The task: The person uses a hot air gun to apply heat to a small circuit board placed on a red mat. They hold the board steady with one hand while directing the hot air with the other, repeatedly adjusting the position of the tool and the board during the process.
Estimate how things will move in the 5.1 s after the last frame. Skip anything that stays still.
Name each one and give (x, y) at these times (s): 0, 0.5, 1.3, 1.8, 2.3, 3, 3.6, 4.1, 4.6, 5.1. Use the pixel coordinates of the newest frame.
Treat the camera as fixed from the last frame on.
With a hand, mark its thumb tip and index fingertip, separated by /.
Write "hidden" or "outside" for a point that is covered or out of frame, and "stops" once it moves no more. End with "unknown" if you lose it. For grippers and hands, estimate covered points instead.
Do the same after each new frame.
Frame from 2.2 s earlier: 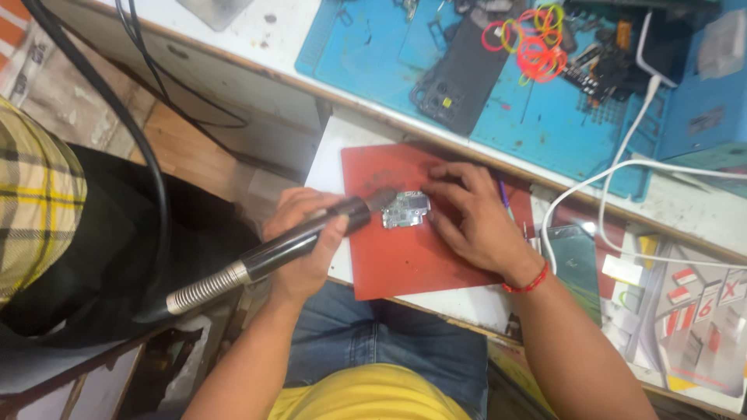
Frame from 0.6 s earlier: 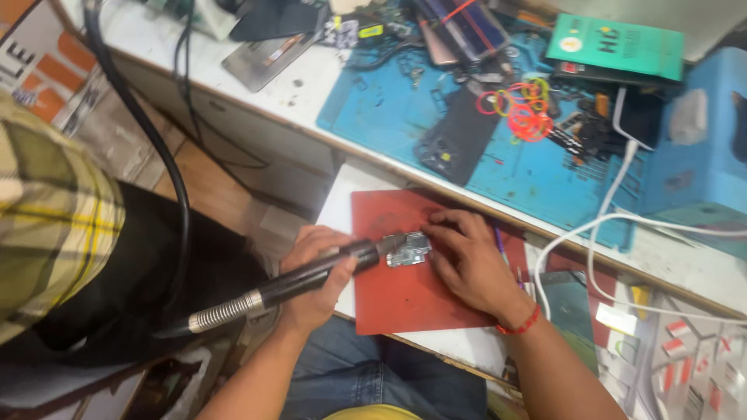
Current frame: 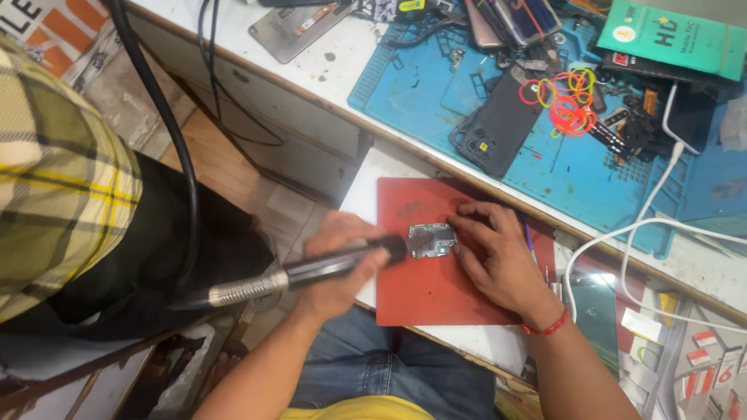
black hot air gun: (321, 268) (319, 265) (328, 279) (323, 265) (314, 260) (326, 252) (329, 253) (326, 256) (316, 266) (311, 259)
small circuit board: (432, 240) (433, 244) (431, 240) (437, 238) (443, 235) (448, 231) (447, 232) (447, 232) (444, 236) (440, 235)
right hand: (460, 249)/(454, 218) (461, 257)/(454, 226) (458, 250)/(454, 223) (448, 261)/(450, 222) (456, 259)/(451, 221) (441, 260)/(453, 206) (448, 270)/(473, 229) (447, 264)/(450, 258) (454, 257)/(454, 223) (452, 258)/(451, 219)

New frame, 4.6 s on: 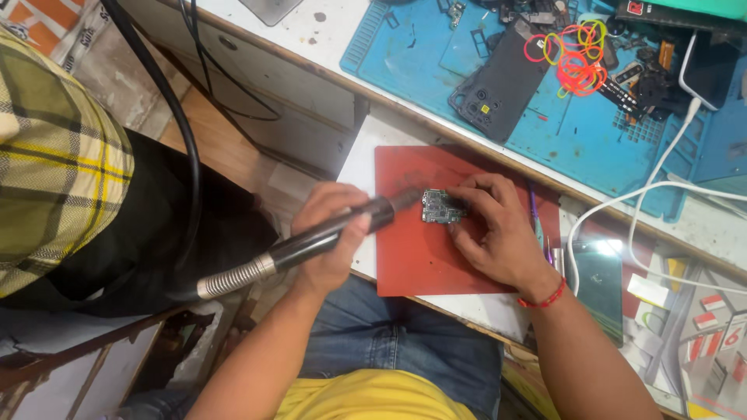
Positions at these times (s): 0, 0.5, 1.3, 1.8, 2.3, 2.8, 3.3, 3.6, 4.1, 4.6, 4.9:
black hot air gun: (309, 244) (304, 237) (312, 240) (309, 247) (314, 244) (321, 249) (316, 250) (312, 243) (351, 243) (330, 245) (321, 243)
small circuit board: (444, 207) (440, 206) (436, 206) (427, 210) (428, 209) (429, 209) (428, 205) (430, 207) (420, 220) (443, 212) (438, 215)
left hand: (372, 227)/(369, 212) (367, 224)/(365, 212) (368, 224)/(367, 212) (370, 225)/(362, 206) (377, 223)/(370, 206) (381, 228)/(372, 209) (377, 232)/(370, 213) (373, 227)/(367, 210) (405, 228)/(399, 212) (381, 230)/(368, 210) (373, 234)/(364, 215)
right hand: (456, 229)/(454, 193) (453, 230)/(450, 189) (455, 229)/(451, 192) (452, 224)/(449, 192) (453, 223)/(451, 195) (454, 221)/(451, 191) (456, 220)/(452, 191) (459, 220)/(454, 193) (442, 234)/(437, 208) (469, 226)/(464, 198) (462, 229)/(454, 198)

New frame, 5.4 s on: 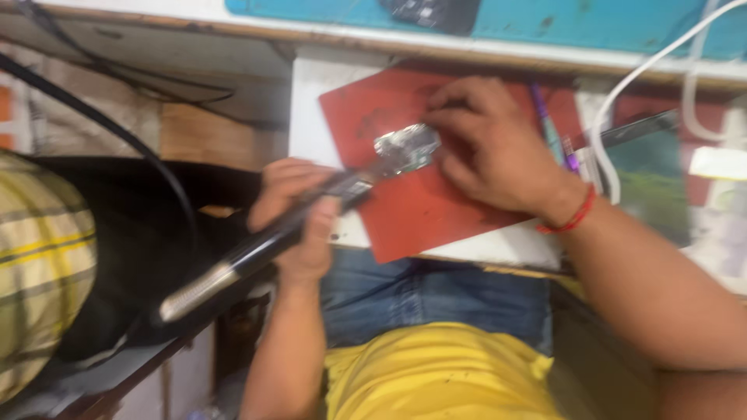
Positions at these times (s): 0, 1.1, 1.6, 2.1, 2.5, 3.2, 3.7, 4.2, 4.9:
black hot air gun: (274, 239) (254, 237) (248, 235) (245, 242) (251, 243) (264, 240) (261, 241) (255, 233) (262, 245)
left hand: (335, 200)/(324, 178) (318, 201)/(305, 188) (313, 192)/(303, 177) (309, 188)/(296, 174) (316, 195)/(307, 185) (324, 189)/(304, 173) (325, 195)/(309, 179) (316, 187)/(308, 175) (323, 202)/(313, 189)

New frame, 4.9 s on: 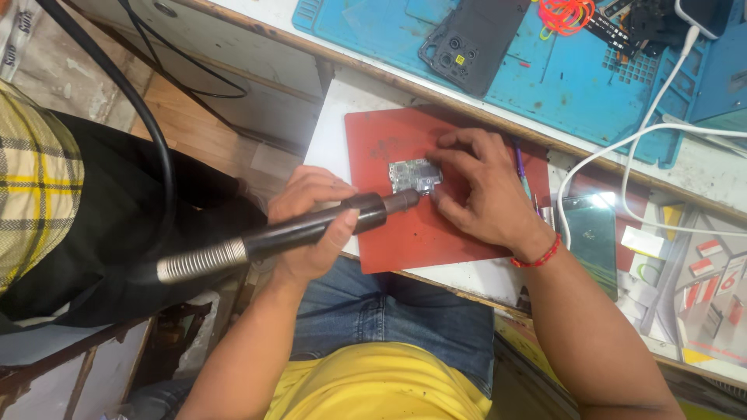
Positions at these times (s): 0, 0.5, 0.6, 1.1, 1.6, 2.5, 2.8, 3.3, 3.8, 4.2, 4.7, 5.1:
black hot air gun: (289, 233) (279, 242) (276, 244) (293, 256) (280, 238) (261, 222) (288, 230) (293, 225) (287, 225) (289, 220) (296, 228) (293, 225)
left hand: (354, 206)/(345, 194) (345, 208)/(336, 194) (340, 207)/(328, 191) (353, 221)/(340, 206) (340, 211)/(331, 198) (327, 192)/(320, 176) (351, 205)/(340, 187) (366, 206)/(355, 183) (360, 205)/(349, 183) (364, 201)/(353, 179) (364, 209)/(352, 191) (362, 210)/(354, 191)
right hand: (440, 197)/(432, 156) (441, 192)/(436, 155) (443, 188)/(440, 151) (449, 184)/(442, 146) (453, 184)/(445, 149) (444, 190)/(438, 159) (444, 189)/(437, 159) (441, 192)/(434, 160) (441, 193)/(435, 162) (441, 191)/(435, 162) (445, 186)/(440, 156) (446, 187)/(435, 154)

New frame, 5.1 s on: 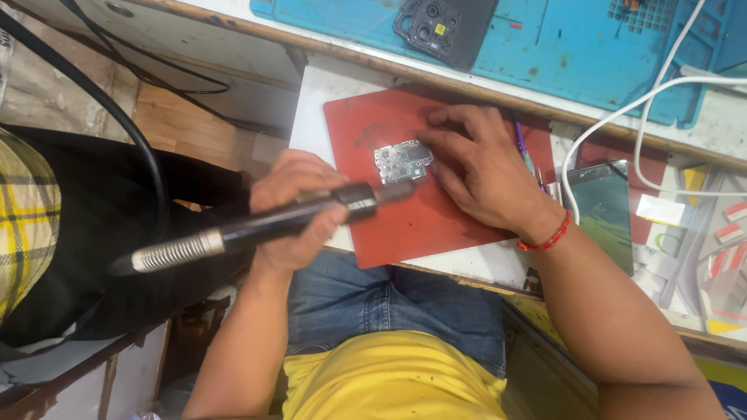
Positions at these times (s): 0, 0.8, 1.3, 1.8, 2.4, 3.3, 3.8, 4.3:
small circuit board: (403, 162) (405, 165) (407, 157) (418, 155) (416, 159) (410, 170) (408, 170) (403, 172)
left hand: (344, 204)/(335, 183) (346, 194)/(329, 173) (335, 192)/(320, 170) (343, 201)/(327, 187) (338, 203)/(322, 194) (334, 196)/(321, 179) (346, 203)/(330, 183) (351, 208)/(335, 181)
right hand: (438, 169)/(422, 134) (436, 173)/(422, 138) (428, 185)/(423, 135) (436, 177)/(424, 132) (439, 182)/(425, 138) (440, 180)/(426, 143) (442, 180)/(426, 148) (436, 181)/(425, 146)

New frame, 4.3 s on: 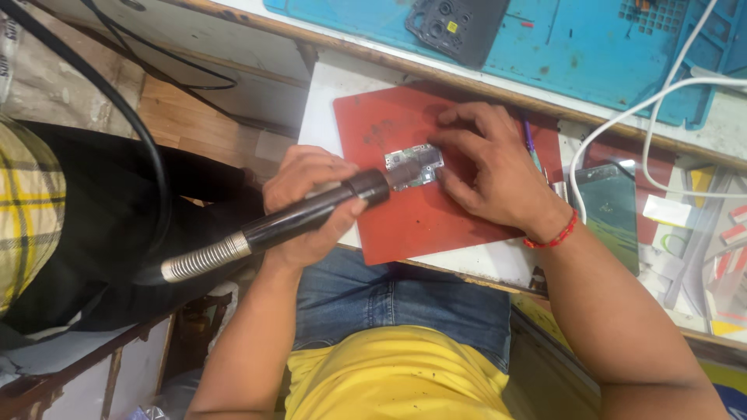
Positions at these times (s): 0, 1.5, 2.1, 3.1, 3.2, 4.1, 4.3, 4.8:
black hot air gun: (292, 220) (290, 222) (273, 212) (284, 222) (269, 212) (284, 218) stops
left hand: (362, 200)/(347, 173) (359, 203)/(349, 180) (344, 191)/(333, 175) (346, 195)/(336, 183) (338, 188)/(329, 176) (347, 191)/(335, 170) (346, 193)/(334, 182) (344, 195)/(334, 178)
right hand: (445, 176)/(435, 141) (442, 173)/(427, 127) (431, 179)/(424, 129) (440, 176)/(425, 132) (439, 177)/(425, 133) (440, 178)/(424, 134) stops

